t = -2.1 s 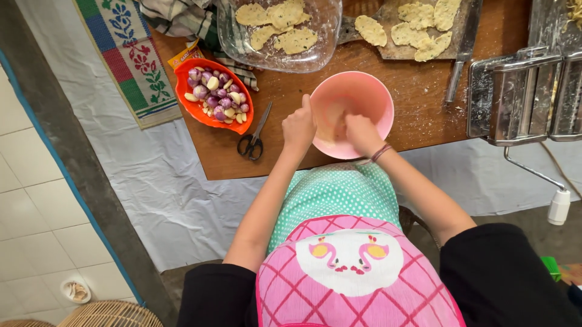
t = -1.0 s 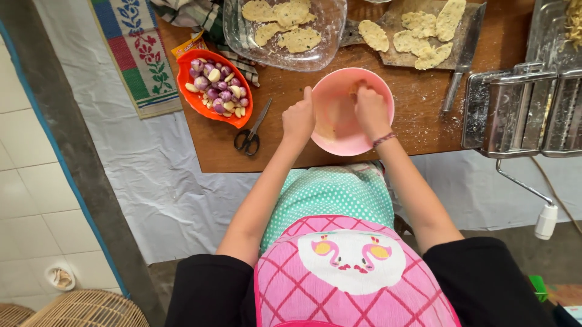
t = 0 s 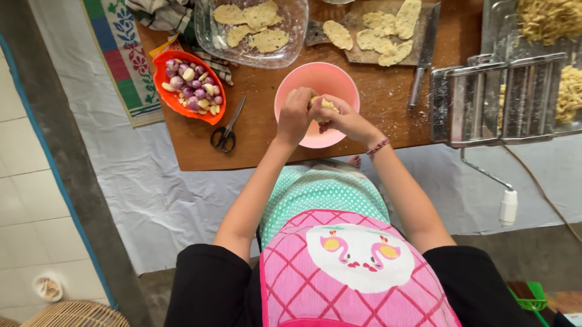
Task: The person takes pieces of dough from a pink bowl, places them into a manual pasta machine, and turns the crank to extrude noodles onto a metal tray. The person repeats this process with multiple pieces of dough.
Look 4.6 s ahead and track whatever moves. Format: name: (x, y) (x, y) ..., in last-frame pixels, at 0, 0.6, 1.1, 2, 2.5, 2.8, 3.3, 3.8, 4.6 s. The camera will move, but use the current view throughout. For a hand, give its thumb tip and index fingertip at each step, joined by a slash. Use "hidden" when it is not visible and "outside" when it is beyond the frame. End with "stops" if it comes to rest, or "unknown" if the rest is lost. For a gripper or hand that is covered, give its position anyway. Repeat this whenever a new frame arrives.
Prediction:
larger piece of pale dough: (327, 106) (333, 136) (343, 110) (367, 126) (404, 132) (413, 130) (404, 137) (413, 142) (446, 147)
crumbly lump of pale dough: hidden (293, 93) (300, 99) (311, 110) stops
left hand: (324, 99)/(316, 100) (292, 82)/(294, 98) (335, 100)/(344, 105) (369, 106)/(377, 98) (399, 103)/(416, 115) (395, 132)/(390, 131) (355, 153)/(360, 153) (407, 140)/(413, 136) (444, 154)/(442, 150)
right hand: (317, 110)/(311, 105) (321, 144)/(323, 136) (335, 119)/(342, 96) (365, 141)/(378, 112) (407, 129)/(410, 125) (411, 128)/(413, 123) (404, 134)/(406, 130) (405, 141)/(413, 134) (454, 139)/(447, 144)

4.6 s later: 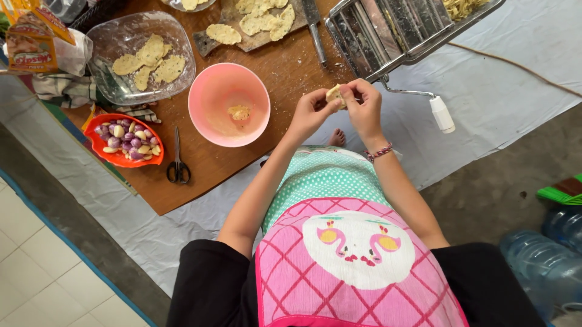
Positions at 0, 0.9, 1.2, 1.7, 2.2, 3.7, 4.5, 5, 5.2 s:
pasta machine crank with white handle: (442, 114) (433, 87) (367, 133) (388, 111) (436, 107) (362, 135) stops
larger piece of pale dough: (336, 94) (376, 29) (378, 20) (375, 22) (375, 22) (335, 74) (242, 84) (223, 38) (228, 29)
left hand: (341, 101)/(340, 98) (374, 29)/(380, 27) (366, 33)/(375, 25) (332, 23)/(338, 30) (349, 23)/(357, 32) (328, 68)/(329, 66) (215, 94)/(214, 88) (178, 124)/(185, 119) (179, 118)/(190, 113)
right hand: (342, 83)/(342, 91) (424, 88)/(434, 90) (355, 132)/(358, 141) (385, 104)/(385, 110) (423, 107)/(435, 111) (410, 97)/(429, 90) (233, 76)/(234, 72) (206, 36)/(210, 32) (215, 11)/(217, 7)

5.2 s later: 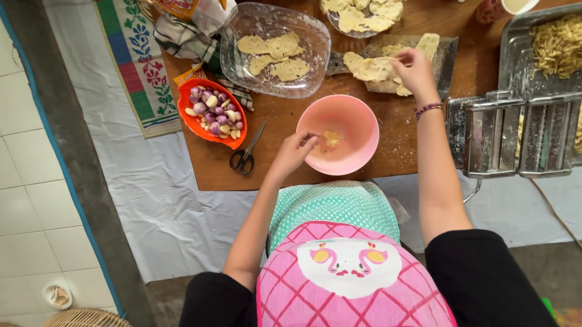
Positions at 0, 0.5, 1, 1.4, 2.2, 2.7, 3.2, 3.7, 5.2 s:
pasta machine crank with white handle: (466, 201) (466, 201) (466, 201) (466, 201) (466, 201) (466, 201) (566, 269) (551, 216) (485, 203)
small piece of pale dough: hidden (336, 139) (345, 131) (351, 135) (432, 155) (500, 188) (512, 143) (505, 141) (446, 140)
crumbly lump of pale dough: (332, 139) (334, 139) (340, 130) (332, 128) (316, 124) stops
left hand: (316, 139)/(322, 136) (332, 149)/(332, 134) (338, 139)/(341, 127) (335, 141)/(340, 140) (433, 162)/(433, 143) (501, 193)/(507, 186) (514, 149)/(522, 144) (482, 132)/(488, 130) (458, 143)/(455, 136)
right hand: (391, 60)/(393, 56) (340, 146)/(338, 135) (340, 134)/(341, 129) (350, 139)/(349, 136) (429, 155)/(428, 152) (500, 193)/(506, 188) (470, 231)/(468, 237) (489, 192)/(492, 196) (470, 198)/(469, 201)

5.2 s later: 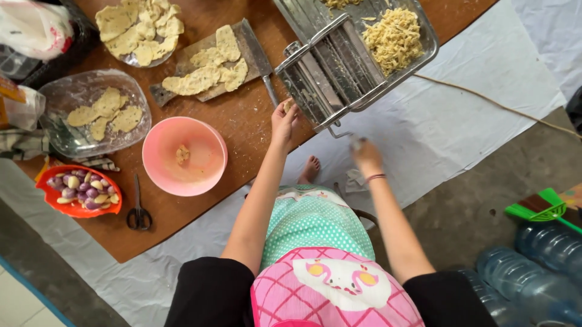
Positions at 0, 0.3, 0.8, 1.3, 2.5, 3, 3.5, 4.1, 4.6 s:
pasta machine crank with white handle: (356, 144) (316, 170) (306, 164) (306, 164) (306, 164) (306, 164) (306, 164) (306, 164) (320, 167)
small piece of pale dough: (289, 106) (275, 115) (239, 145) (203, 93) (199, 69) stops
small piece of pale dough: hidden hidden hidden hidden (165, 146) (173, 144) (203, 138) (265, 134) (316, 74)
crumbly lump of pale dough: (183, 155) (183, 155) (183, 155) (183, 155) (179, 145) (175, 149) (183, 147) (201, 149) (201, 149)
left hand: (297, 104)/(294, 99) (276, 113)/(273, 106) (214, 143)/(219, 134) (163, 155)/(167, 146) (161, 149)/(167, 142) (153, 145)/(163, 154) (167, 146)/(175, 153) (266, 139)/(263, 127) (321, 77)/(325, 70)
right hand: (350, 144)/(356, 147) (301, 187)/(324, 194) (229, 144)/(230, 137) (176, 101)/(178, 94) (160, 157)/(149, 148) (164, 150)/(153, 147) (198, 137)/(191, 131) (256, 140)/(262, 123) (307, 170)/(314, 166)

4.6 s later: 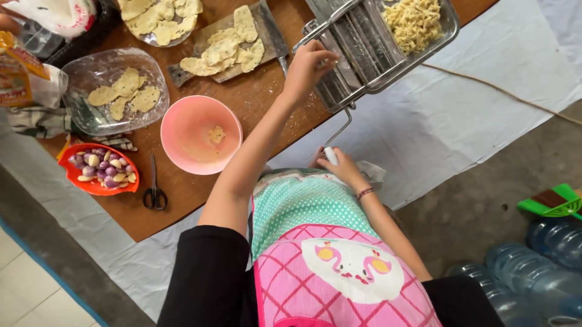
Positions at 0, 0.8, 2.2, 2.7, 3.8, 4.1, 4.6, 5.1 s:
pasta machine crank with white handle: (331, 156) (324, 155) (356, 139) (329, 142) stops
small piece of pale dough: (329, 62) (321, 71) (298, 90) (279, 130) (213, 46) stops
crumbly lump of pale dough: (216, 134) (216, 134) (216, 134) (216, 134) (216, 134) (217, 138) (217, 135) (190, 132)
left hand: (336, 64)/(339, 57) (293, 57)/(313, 62) (306, 87)/(301, 81) (275, 129)/(270, 110) (172, 145)/(176, 139) (203, 142)/(200, 147) (203, 140)/(198, 141) (156, 125)/(158, 123)
right hand: (318, 160)/(324, 156) (314, 160)/(320, 158) (348, 137)/(355, 135) (281, 129)/(280, 110) (192, 40)/(194, 30) (191, 59)/(191, 53) (181, 108)/(166, 107) (162, 136)/(152, 128)

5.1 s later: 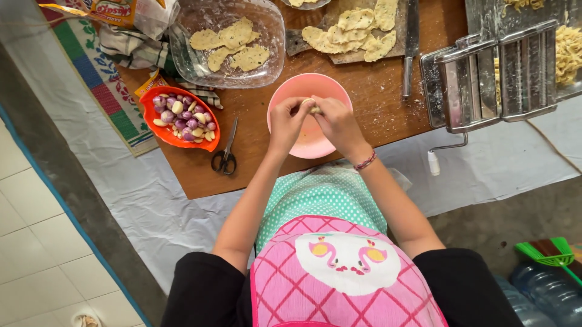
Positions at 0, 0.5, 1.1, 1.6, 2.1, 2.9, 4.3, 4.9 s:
pasta machine crank with white handle: (434, 163) (434, 163) (434, 163) (434, 163) (451, 165) (540, 159) (533, 161) (453, 186)
small piece of pale dough: (315, 109) (329, 109) (347, 106) (437, 114) (497, 89) (497, 87) (469, 90) hidden
crumbly lump of pale dough: (311, 109) (291, 104) (308, 113) (321, 119) stops
left hand: (314, 102)/(314, 99) (287, 96)/(292, 99) (347, 109)/(345, 99) (451, 120)/(445, 110) (501, 92)/(500, 92) (492, 94)/(498, 89) (450, 80)/(450, 81) (449, 81)/(451, 82)
right hand: (311, 113)/(308, 103) (330, 104)/(326, 102) (351, 111)/(352, 104) (454, 132)/(468, 126) (439, 165)/(442, 160) (522, 152)/(527, 162) (518, 156)/(522, 159) (432, 186)/(433, 193)

